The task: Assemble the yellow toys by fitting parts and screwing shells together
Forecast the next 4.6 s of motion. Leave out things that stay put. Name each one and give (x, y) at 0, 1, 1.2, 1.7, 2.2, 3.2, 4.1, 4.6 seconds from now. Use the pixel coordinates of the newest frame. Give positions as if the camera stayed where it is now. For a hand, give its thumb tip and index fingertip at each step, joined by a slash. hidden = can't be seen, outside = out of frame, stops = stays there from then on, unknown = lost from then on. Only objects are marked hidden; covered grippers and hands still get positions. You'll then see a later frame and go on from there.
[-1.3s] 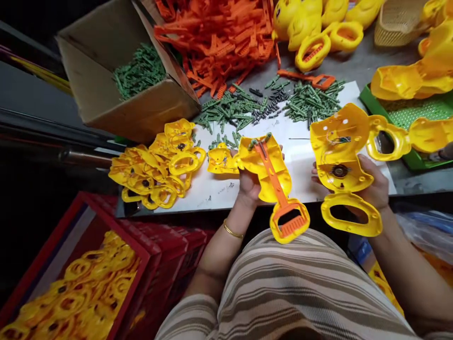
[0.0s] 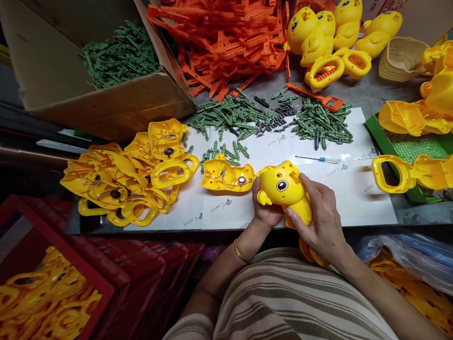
yellow duck shell with speaker: (290, 198) (297, 197) (294, 199) (291, 197) (302, 204) (293, 206) (290, 210) (292, 204)
left hand: (257, 174)/(278, 169) (260, 174)/(285, 168) (264, 175)/(287, 169) (257, 180)/(284, 174) (272, 188)/(289, 174) (280, 213)/(281, 172) (278, 202)/(281, 173) (283, 199)/(280, 183)
right hand: (290, 209)/(300, 174) (294, 208)/(304, 176) (293, 210)/(309, 177) (287, 214)/(303, 184) (298, 221)/(317, 192) (291, 223)/(316, 185) (279, 226)/(303, 178) (284, 220)/(305, 179)

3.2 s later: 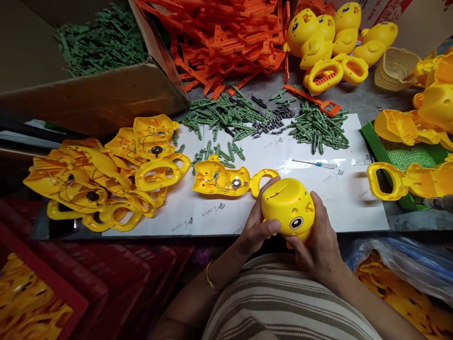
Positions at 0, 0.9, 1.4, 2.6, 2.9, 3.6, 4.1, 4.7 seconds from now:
yellow duck shell with orange lever: (290, 215) (285, 221) (288, 219) (291, 229) (294, 228) (304, 228) (302, 225) (288, 225)
yellow duck shell with speaker: (292, 217) (286, 220) (289, 215) (290, 234) (293, 235) (303, 234) (300, 230) (284, 227)
left hand: (278, 223)/(278, 178) (276, 211)/(278, 179) (281, 208)/(277, 189) (286, 247)/(280, 194) (287, 251)/(281, 194) (312, 245)/(286, 195) (301, 230)/(287, 191) (272, 205)/(282, 179)
right hand: (288, 232)/(316, 193) (276, 236)/(301, 185) (280, 228)/(303, 186) (301, 235)/(290, 198) (304, 238)/(301, 196) (318, 233)/(316, 203) (314, 225)/(314, 200) (308, 198)/(303, 179)

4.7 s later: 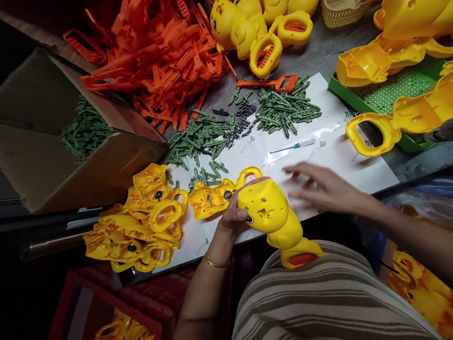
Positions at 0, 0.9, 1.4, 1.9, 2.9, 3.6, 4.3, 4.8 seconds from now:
yellow duck shell with orange lever: (276, 222) (274, 221) (280, 221) (281, 222) (283, 219) (282, 221) (277, 231) (268, 233)
yellow duck shell with speaker: (273, 225) (271, 225) (276, 225) (277, 226) (282, 221) (282, 223) (276, 233) (268, 238)
small screwdriver: (294, 146) (304, 198) (306, 201) (309, 199) (289, 165) stops
left hand: (246, 213)/(263, 177) (242, 214)/(255, 179) (254, 214)/(264, 182) (252, 219)/(266, 182) (276, 220)/(274, 181) (272, 211)/(267, 184) (275, 237)/(249, 191) (278, 247)/(259, 203)
right hand: (286, 189)/(280, 170) (320, 202)/(308, 198) (339, 203)/(328, 210) (320, 200)/(310, 203) (287, 191)/(272, 178) (291, 176)/(269, 195) (278, 201)/(267, 200) (275, 234)/(274, 198)

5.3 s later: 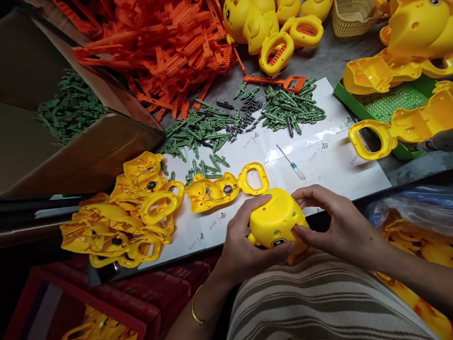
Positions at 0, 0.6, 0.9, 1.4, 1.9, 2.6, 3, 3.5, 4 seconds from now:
yellow duck shell with orange lever: (279, 225) (282, 225) (280, 217) (276, 211) (280, 212) (281, 211) (284, 211) (288, 209) (285, 215)
yellow duck shell with speaker: (279, 231) (278, 232) (276, 221) (273, 214) (277, 217) (279, 215) (283, 216) (287, 210) (283, 213)
small screwdriver: (292, 163) (292, 163) (292, 160) (298, 193) (300, 197) (301, 162) (315, 154) stops
left hand: (293, 244)/(271, 199) (281, 243)/(265, 196) (270, 227)/(261, 188) (264, 222)/(256, 186) (270, 231)/(262, 188) (280, 224)/(266, 180) (288, 225)/(277, 179) (287, 206)/(279, 181) (302, 217)/(295, 201)
right hand: (294, 226)/(291, 200) (298, 197)/(298, 191) (293, 164)/(291, 155) (308, 194)/(296, 194) (307, 197)/(315, 210) (299, 162)/(294, 150) (284, 196)/(273, 179) (291, 173)/(279, 185) (282, 178)/(277, 186)

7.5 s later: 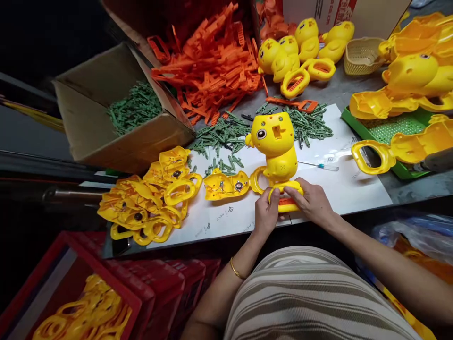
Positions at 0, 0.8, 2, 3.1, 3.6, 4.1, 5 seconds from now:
yellow duck shell with orange lever: (277, 156) (280, 181) (289, 200) (255, 119) (297, 44) (312, 48) (312, 48)
yellow duck shell with speaker: (275, 156) (278, 182) (288, 206) (252, 120) (297, 42) (312, 45) (312, 45)
left hand: (279, 188)/(284, 198) (290, 188)/(284, 180) (271, 194)/(275, 177) (267, 162)/(272, 166) unknown
right hand: (285, 187)/(293, 195) (311, 176)/(295, 162) (285, 185)/(290, 159) (287, 134)/(287, 148) (307, 40)/(314, 42) (378, 54)/(398, 43) unknown

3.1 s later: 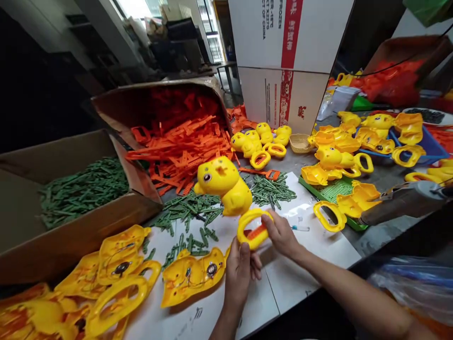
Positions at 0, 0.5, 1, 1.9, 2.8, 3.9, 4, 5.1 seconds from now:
yellow duck shell with orange lever: (232, 195) (260, 139) (270, 141) stops
yellow duck shell with speaker: (229, 195) (259, 137) (270, 139) stops
empty yellow duck shell: (337, 159) (337, 159) (337, 159) hidden (240, 318) (266, 287) (266, 287) (265, 291)
small green plastic pin: hidden hidden hidden hidden hidden (264, 239) (265, 239) (244, 252)
right hand: (262, 210)/(264, 221) (266, 140)/(270, 139) (310, 146)/(319, 141) unknown

